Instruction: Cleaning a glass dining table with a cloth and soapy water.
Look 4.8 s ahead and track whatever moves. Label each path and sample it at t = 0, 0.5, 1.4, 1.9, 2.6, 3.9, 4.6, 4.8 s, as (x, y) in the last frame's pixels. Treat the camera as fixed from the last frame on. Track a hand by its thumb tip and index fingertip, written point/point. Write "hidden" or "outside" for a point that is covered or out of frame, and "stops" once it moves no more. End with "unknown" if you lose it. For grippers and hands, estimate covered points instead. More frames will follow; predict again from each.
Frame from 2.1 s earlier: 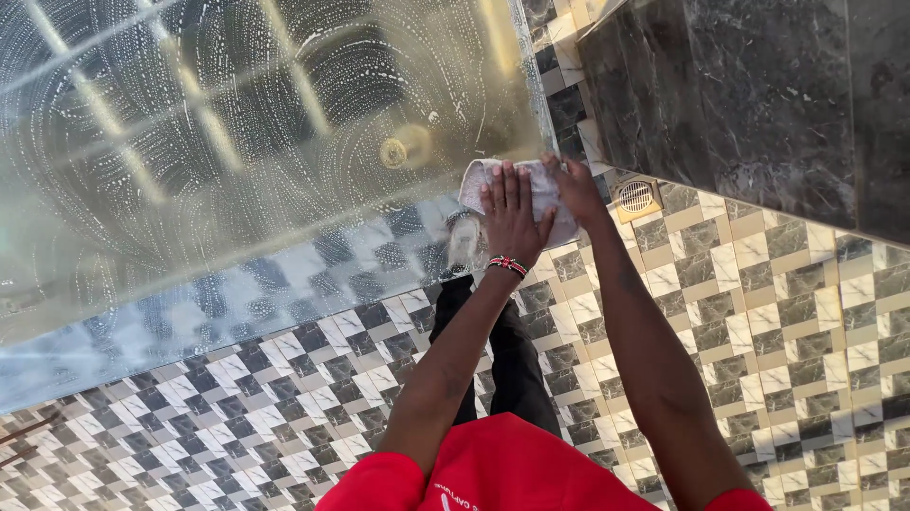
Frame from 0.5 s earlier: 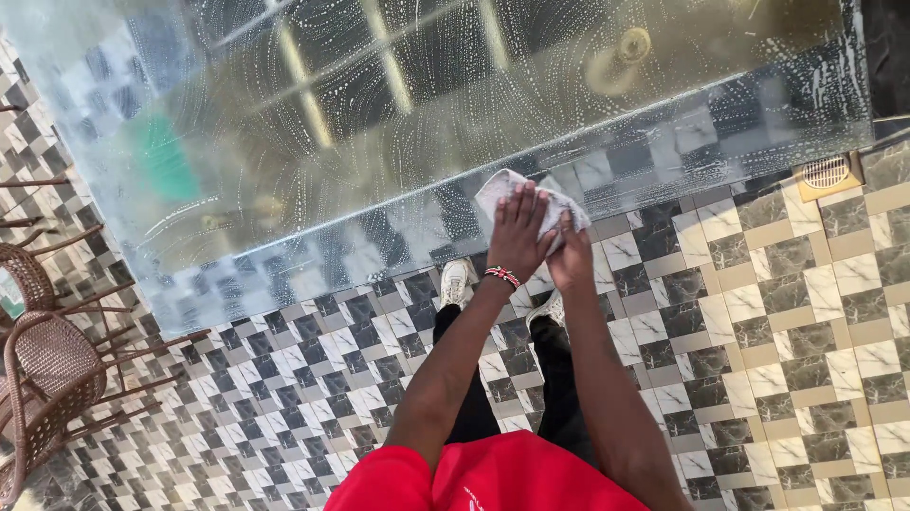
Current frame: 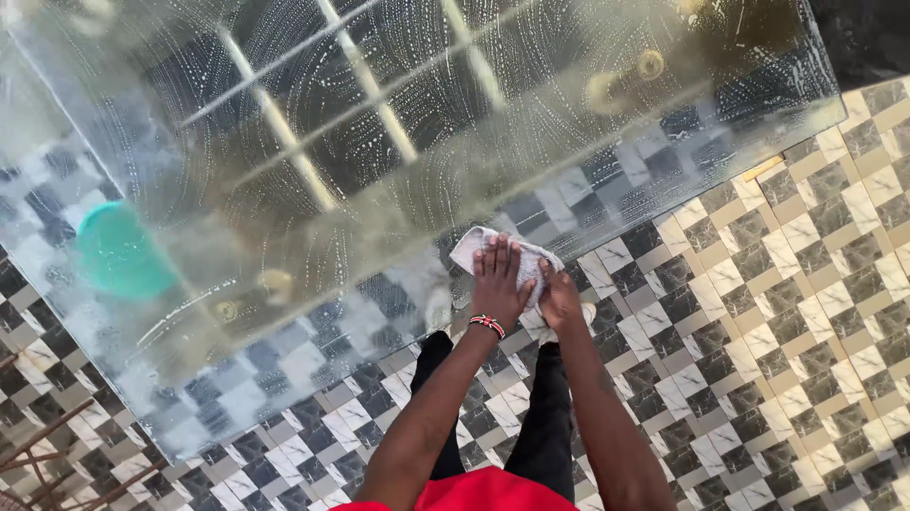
white cleaning cloth: (509, 265) (400, 300) (253, 370) (180, 415) (145, 421) (27, 235) outside outside
left hand: (528, 277)/(506, 238) (417, 329)/(411, 286) (265, 388)/(264, 357) (182, 435)/(188, 401) (157, 471)/(154, 423) (7, 267)/(24, 236) outside outside
right hand: (541, 257)/(533, 251) (435, 300)/(430, 292) (273, 384)/(276, 375) (202, 424)/(212, 407) (183, 445)/(183, 418) (62, 265)/(63, 261) outside/(31, 182) outside

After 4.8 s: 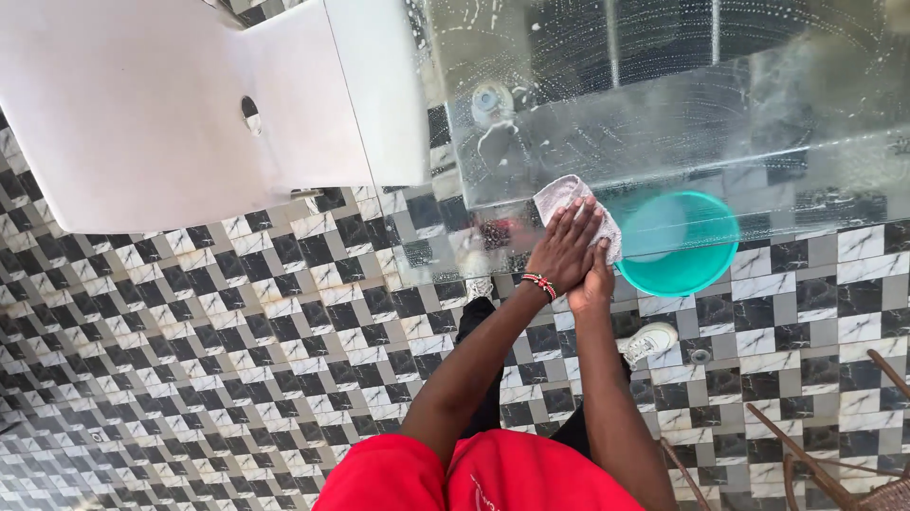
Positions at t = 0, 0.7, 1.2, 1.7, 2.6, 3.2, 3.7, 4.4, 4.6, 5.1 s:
white cleaning cloth: (577, 217) (404, 263) (433, 299) (617, 322) (692, 252) hidden hidden (685, 261) (694, 244) (693, 260)
left hand: (596, 247)/(598, 209) (391, 257)/(368, 227) (404, 271)/(414, 282) (582, 312)/(579, 303) (670, 273)/(668, 266) (645, 240)/(644, 233) (603, 237)/(602, 228) (611, 236)/(606, 226) (601, 236)/(595, 226) (625, 245)/(616, 236)
right hand: (607, 243)/(590, 232) (415, 281)/(410, 272) (434, 304)/(437, 293) (643, 341)/(643, 332) (718, 276)/(717, 268) (640, 266)/(644, 248) (631, 257)/(636, 244) (713, 287)/(712, 275) (720, 266)/(721, 261) (732, 304)/(728, 298)

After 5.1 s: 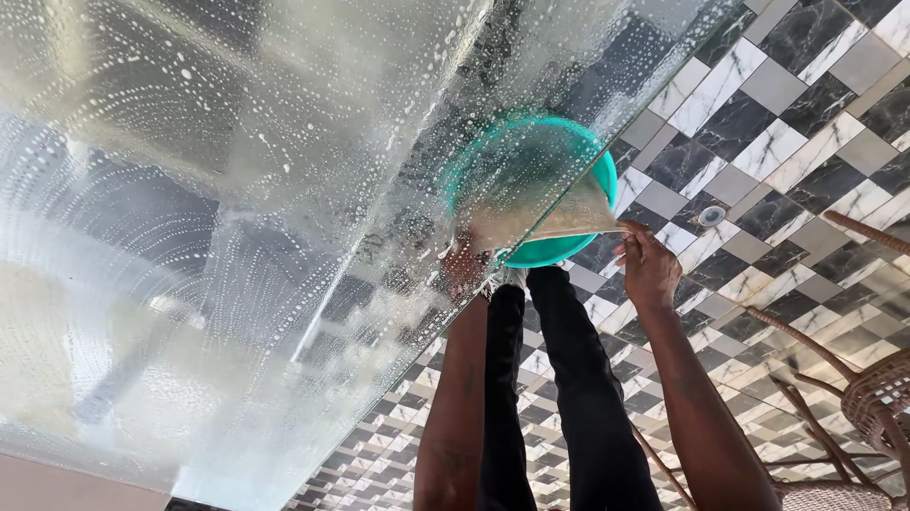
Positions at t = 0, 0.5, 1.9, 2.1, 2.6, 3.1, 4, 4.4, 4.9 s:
white cleaning cloth: (540, 210) (546, 221) (526, 246) (536, 237) (532, 238) (534, 230) (532, 221) (531, 218) (527, 329)
left hand: (451, 264)/(444, 252) (455, 271)/(449, 260) (506, 262)/(489, 240) (489, 252)/(494, 261) (504, 264)/(504, 273) (538, 263)/(527, 247) (522, 233)/(524, 220) (545, 216)/(550, 225) (543, 229)/(536, 233)
right hand: (627, 233)/(619, 225) (615, 222)/(635, 224) (543, 288)/(544, 275) (567, 271)/(574, 253) (556, 260)/(570, 264) (555, 251)/(556, 236) (515, 161)/(516, 150) (545, 280)/(540, 269) (539, 449)/(534, 435)

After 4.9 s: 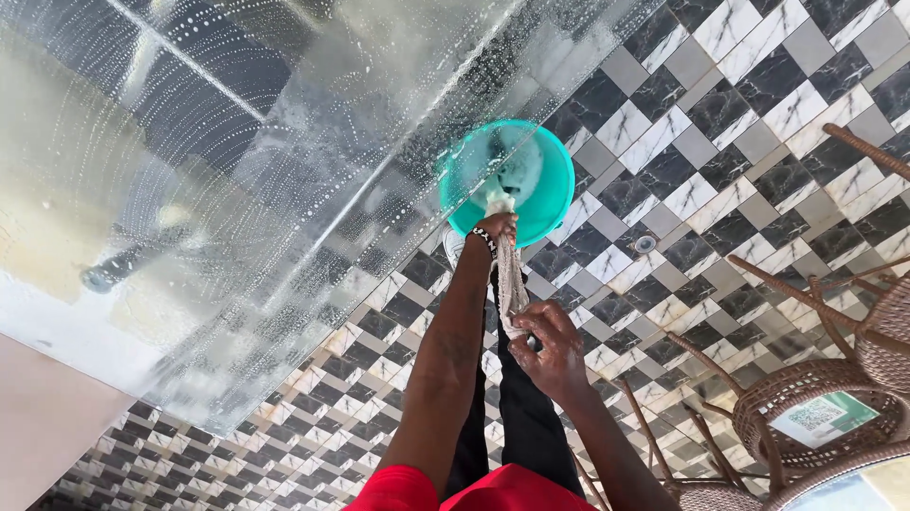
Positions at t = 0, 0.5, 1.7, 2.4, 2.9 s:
white cleaning cloth: (509, 277) (561, 252) (563, 300) (560, 243) (567, 267)
left hand: (528, 214)/(521, 217) (517, 202)/(525, 203) (549, 298)/(571, 319) (549, 253)/(542, 238) (553, 253)/(556, 235)
right hand: (518, 338)/(517, 321) (595, 295)/(608, 281) (571, 296)/(572, 243) (570, 261)/(574, 239) (561, 286)/(570, 288)

